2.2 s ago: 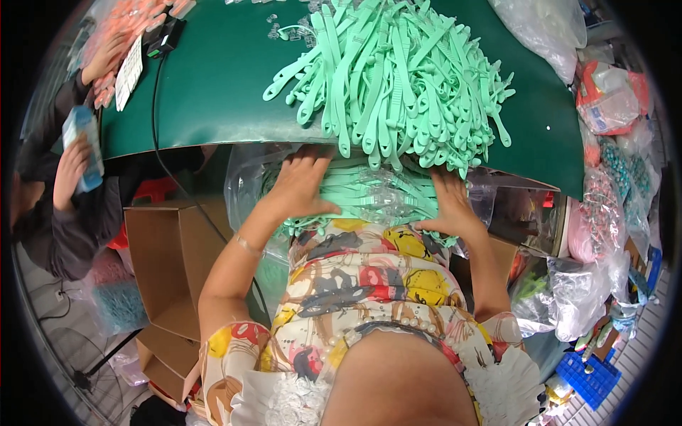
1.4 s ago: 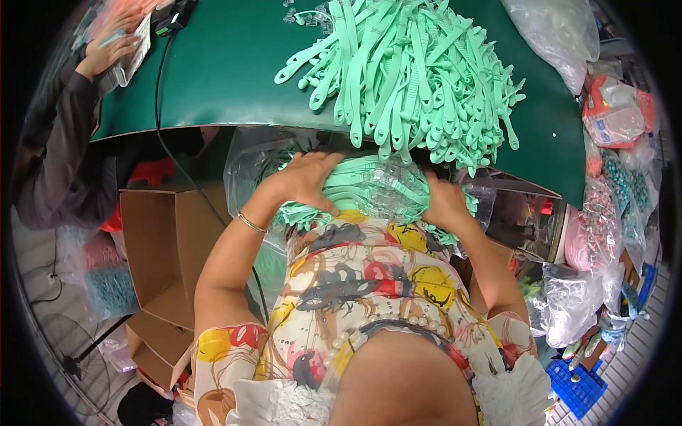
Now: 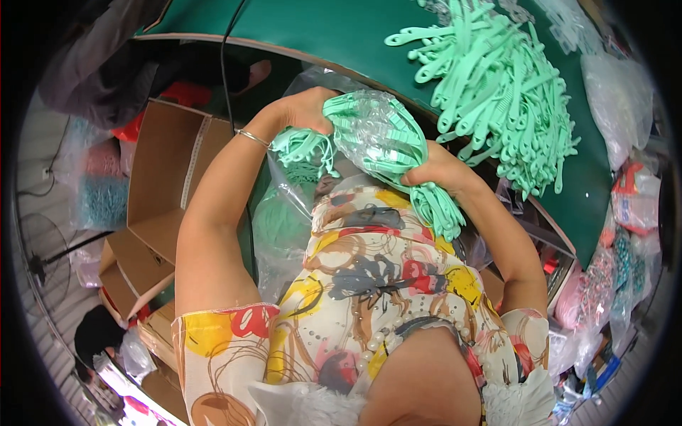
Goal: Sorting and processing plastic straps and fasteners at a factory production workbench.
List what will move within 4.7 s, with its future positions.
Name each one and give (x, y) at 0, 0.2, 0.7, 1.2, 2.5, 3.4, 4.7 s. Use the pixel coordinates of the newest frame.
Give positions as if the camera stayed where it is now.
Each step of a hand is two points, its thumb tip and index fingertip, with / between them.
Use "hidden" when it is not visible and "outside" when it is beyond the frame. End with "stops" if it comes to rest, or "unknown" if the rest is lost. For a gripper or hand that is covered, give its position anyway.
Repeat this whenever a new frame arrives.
bundle of mint green straps with clear buckles: (375, 133) (361, 131) (349, 142) (316, 165) (303, 161) (314, 149) hidden
large clear plastic bag of green straps: (290, 202) (290, 202) (290, 202) (290, 202) (265, 192) (284, 164) (324, 151)
left hand: (328, 130)/(343, 113) (320, 130)/(328, 116) (336, 140)/(337, 130) (308, 179)/(304, 172) (253, 127)/(263, 123) (284, 129)/(282, 121) (454, 56)/(456, 58)
right hand: (407, 179)/(386, 151) (388, 162)/(369, 146) (365, 157)/(354, 149) (334, 164)/(340, 153) (315, 163)/(310, 144) (324, 144)/(323, 139) unknown

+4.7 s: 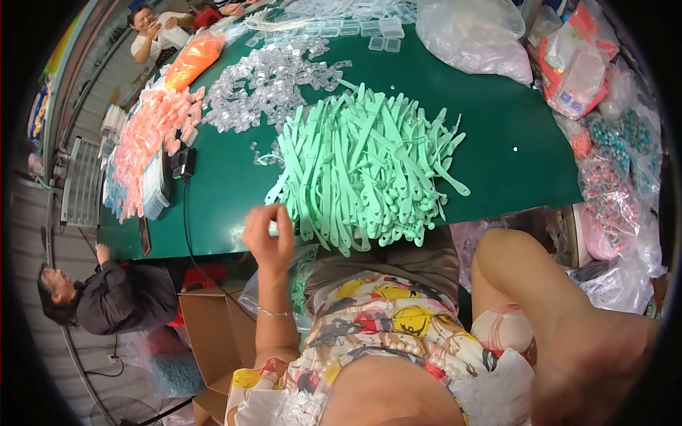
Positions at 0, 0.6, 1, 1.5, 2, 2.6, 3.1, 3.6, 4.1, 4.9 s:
large pile of mint green straps: (362, 168) (362, 168) (362, 168) (360, 167) (370, 164) (364, 159) (348, 93) (210, 144) (226, 191) (280, 169)
left hand: (282, 210)/(283, 211) (290, 186)/(279, 180) (305, 187)/(290, 183) (309, 173)/(319, 173) (348, 180)/(344, 172) (352, 155)/(362, 147) (317, 66)/(330, 61) (159, 135)/(173, 119) (200, 201)/(207, 190) (261, 171)/(270, 161)

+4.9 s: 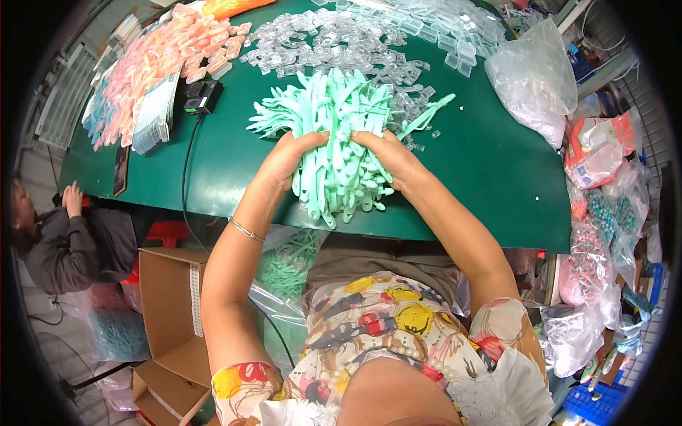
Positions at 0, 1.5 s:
large pile of mint green straps: (336, 141) (304, 150)
left hand: (326, 135)/(332, 128) (359, 141)/(359, 123)
right hand: (353, 131)/(342, 128) (367, 149)/(368, 131)

